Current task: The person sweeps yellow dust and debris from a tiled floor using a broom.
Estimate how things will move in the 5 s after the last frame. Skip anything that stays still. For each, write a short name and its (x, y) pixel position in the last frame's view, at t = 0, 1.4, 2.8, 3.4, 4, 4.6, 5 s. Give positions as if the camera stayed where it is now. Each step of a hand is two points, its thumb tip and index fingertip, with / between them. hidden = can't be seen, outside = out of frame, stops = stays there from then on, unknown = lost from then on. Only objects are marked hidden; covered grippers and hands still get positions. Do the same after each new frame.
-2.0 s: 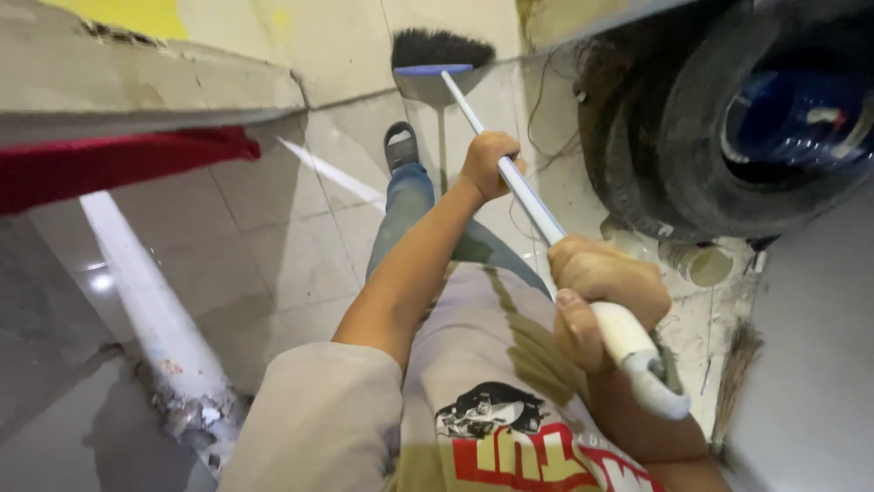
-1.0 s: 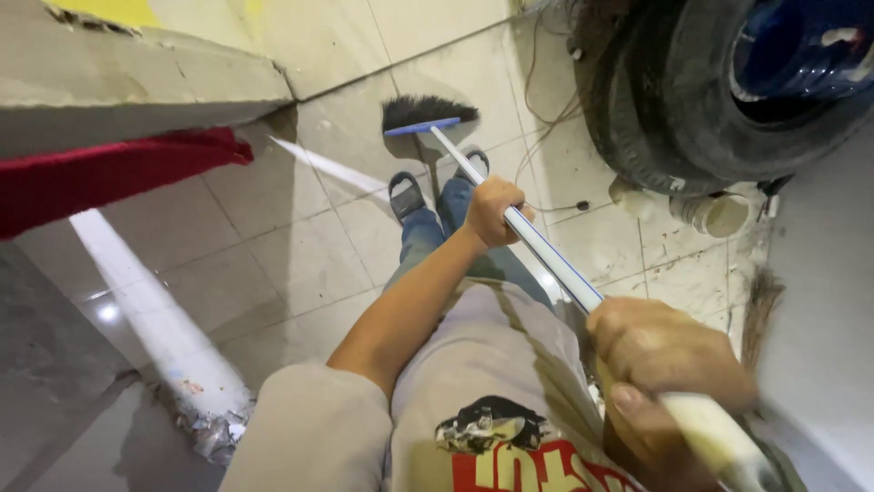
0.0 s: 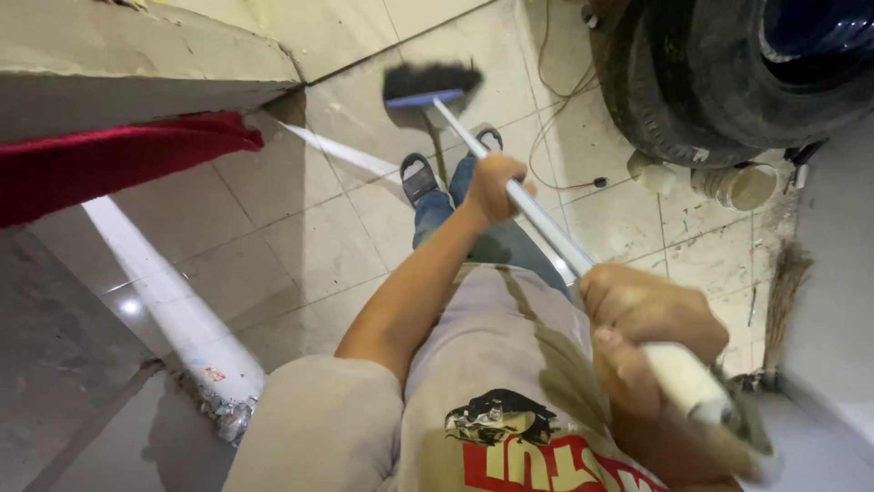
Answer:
broom with white-blue handle and black bristles: (522, 198) (553, 248) (594, 231) (575, 236) (578, 243) (574, 263) (507, 236)
left hand: (532, 185)/(515, 186) (544, 220)/(529, 221) (574, 207)/(563, 207) (559, 211)/(548, 210) (561, 211)/(550, 213) (556, 218)/(540, 223) (499, 189)/(485, 197)
right hand: (612, 330)/(622, 339) (656, 422)/(674, 417) (747, 437)/(752, 433) (695, 406)/(716, 409) (735, 428)/(753, 420) (705, 405)/(713, 401) (597, 399)/(611, 383)

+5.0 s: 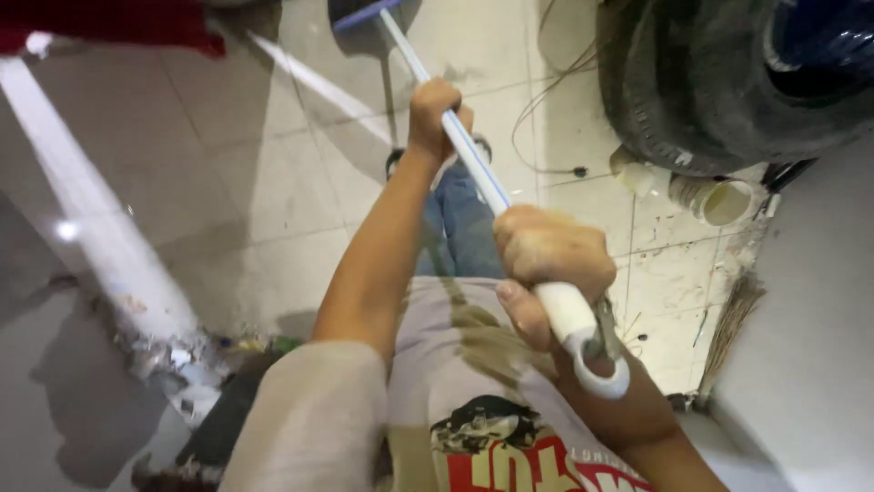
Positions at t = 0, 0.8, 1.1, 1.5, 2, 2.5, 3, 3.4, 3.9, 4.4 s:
broom with white-blue handle and black bristles: (456, 131) (442, 162) (508, 238) (530, 195) (619, 285) (516, 279) (612, 349) (632, 284) (653, 311) (680, 349)
left hand: (468, 108)/(450, 114) (454, 119)/(439, 130) (516, 198)/(503, 201) (515, 148)/(502, 158) (591, 233)/(578, 241) (500, 206)/(494, 218) (602, 268)/(591, 280) (611, 217)/(599, 223) (617, 245)/(606, 253) (647, 282)/(634, 292)
right hand: (507, 295)/(531, 283) (468, 320)/(491, 311) (587, 420)/(605, 412) (608, 381)/(634, 375) outside/(815, 488) (601, 434)/(613, 431) outside (769, 465)/(775, 459) outside outside

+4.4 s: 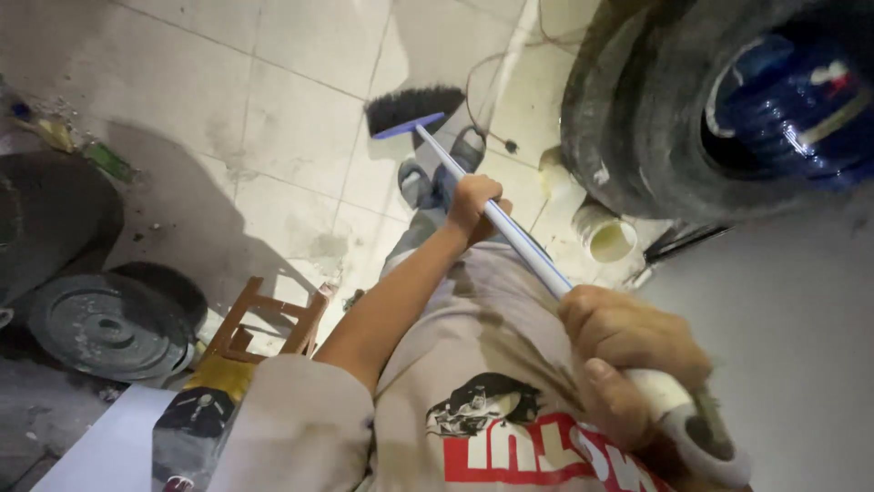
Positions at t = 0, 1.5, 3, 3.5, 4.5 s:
broom with white-blue handle and black bristles: (497, 216) (510, 306) (531, 371) (505, 449) (339, 437)
left hand: (502, 199)/(486, 204) (512, 244)/(502, 249) (537, 303)/(530, 306) (516, 351)/(511, 361) (337, 362)/(344, 367)
right hand: (592, 365)/(599, 371) (608, 460)/(611, 456) outside outside outside

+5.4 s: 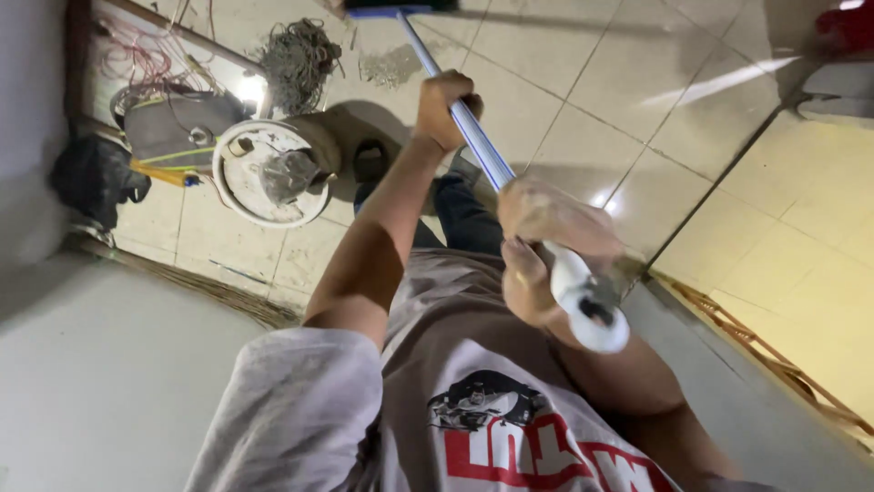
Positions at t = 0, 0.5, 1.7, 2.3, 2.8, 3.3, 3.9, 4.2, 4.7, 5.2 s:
broom with white-blue handle and black bristles: (466, 122) (515, 200) (446, 289) (486, 245) (537, 234) (580, 238) (572, 159) (578, 133) (542, 45) outside
left hand: (474, 99)/(461, 105) (513, 172)/(500, 175) (475, 263)/(472, 258) (494, 215)/(485, 211) (519, 209)/(511, 205) (550, 221)/(539, 213) (543, 145)/(527, 146) (538, 142)/(528, 135) (523, 82)/(510, 74) outside
right hand: (505, 239)/(518, 245) (634, 399)/(648, 373) (459, 474)/(483, 461) (505, 387)/(515, 383) (602, 403)/(600, 415) (723, 379)/(702, 395) (698, 243)/(686, 268) (778, 210)/(740, 236) (661, 65)/(613, 101) outside/(733, 25)

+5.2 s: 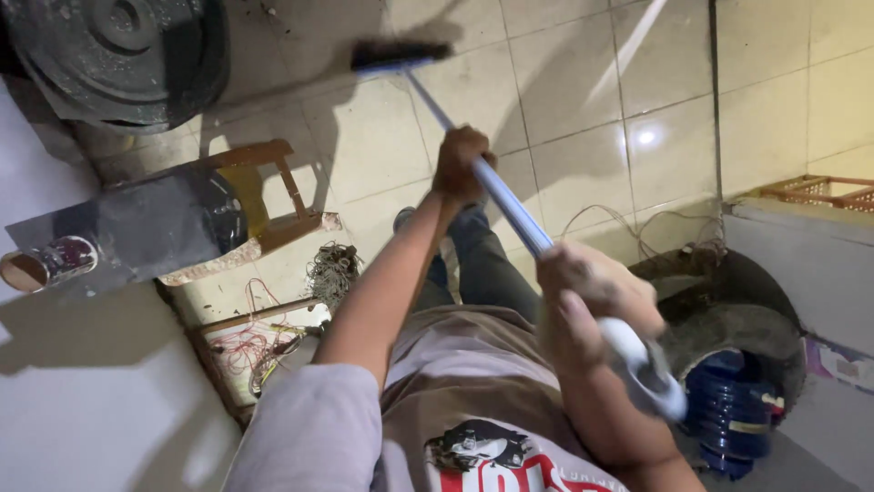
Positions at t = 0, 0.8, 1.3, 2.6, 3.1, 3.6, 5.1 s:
broom with white-blue handle and black bristles: (488, 176) (547, 118) (528, 175) (538, 184) (555, 230) (518, 218) (569, 361)
left hand: (492, 155)/(481, 160) (528, 131)/(518, 136) (520, 181)/(507, 189) (526, 170)/(516, 170) (536, 221)/(524, 225) (515, 194)/(503, 197) (546, 300)/(534, 308)
right hand: (569, 296)/(570, 305) (741, 138)/(731, 170) (656, 192)/(677, 217) (619, 305)/(620, 316) (665, 330)/(679, 347) (578, 329)/(598, 342) outside

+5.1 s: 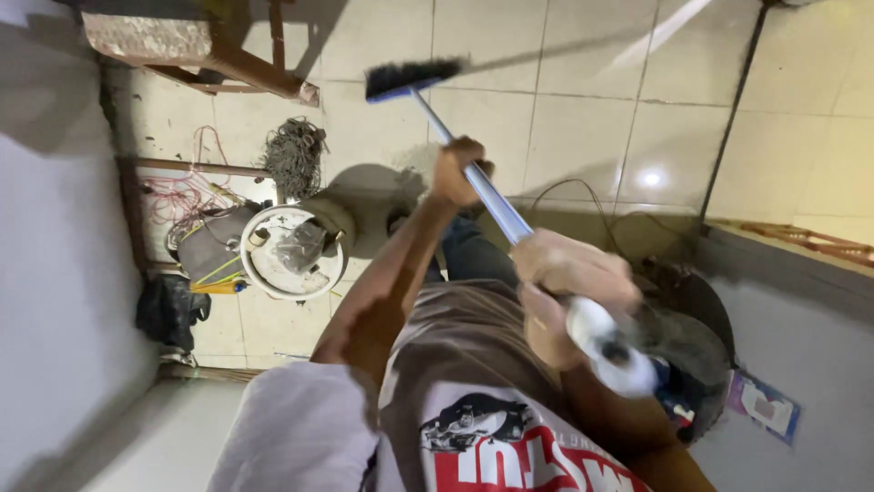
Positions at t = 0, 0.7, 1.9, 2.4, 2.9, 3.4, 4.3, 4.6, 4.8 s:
broom with white-blue handle and black bristles: (479, 180) (448, 297) (452, 356) (424, 432) (392, 427) (467, 444) (453, 419) (439, 425) (426, 471)
left hand: (487, 165)/(471, 170) (482, 274)/(472, 270) (468, 300)/(456, 299) (460, 377)/(448, 375) (432, 364)/(420, 363) (488, 377)/(475, 373) (474, 378)/(462, 371) (463, 381)/(454, 375) (449, 424)/(440, 420)
right hand: (527, 289)/(546, 296) outside outside outside outside outside outside outside outside

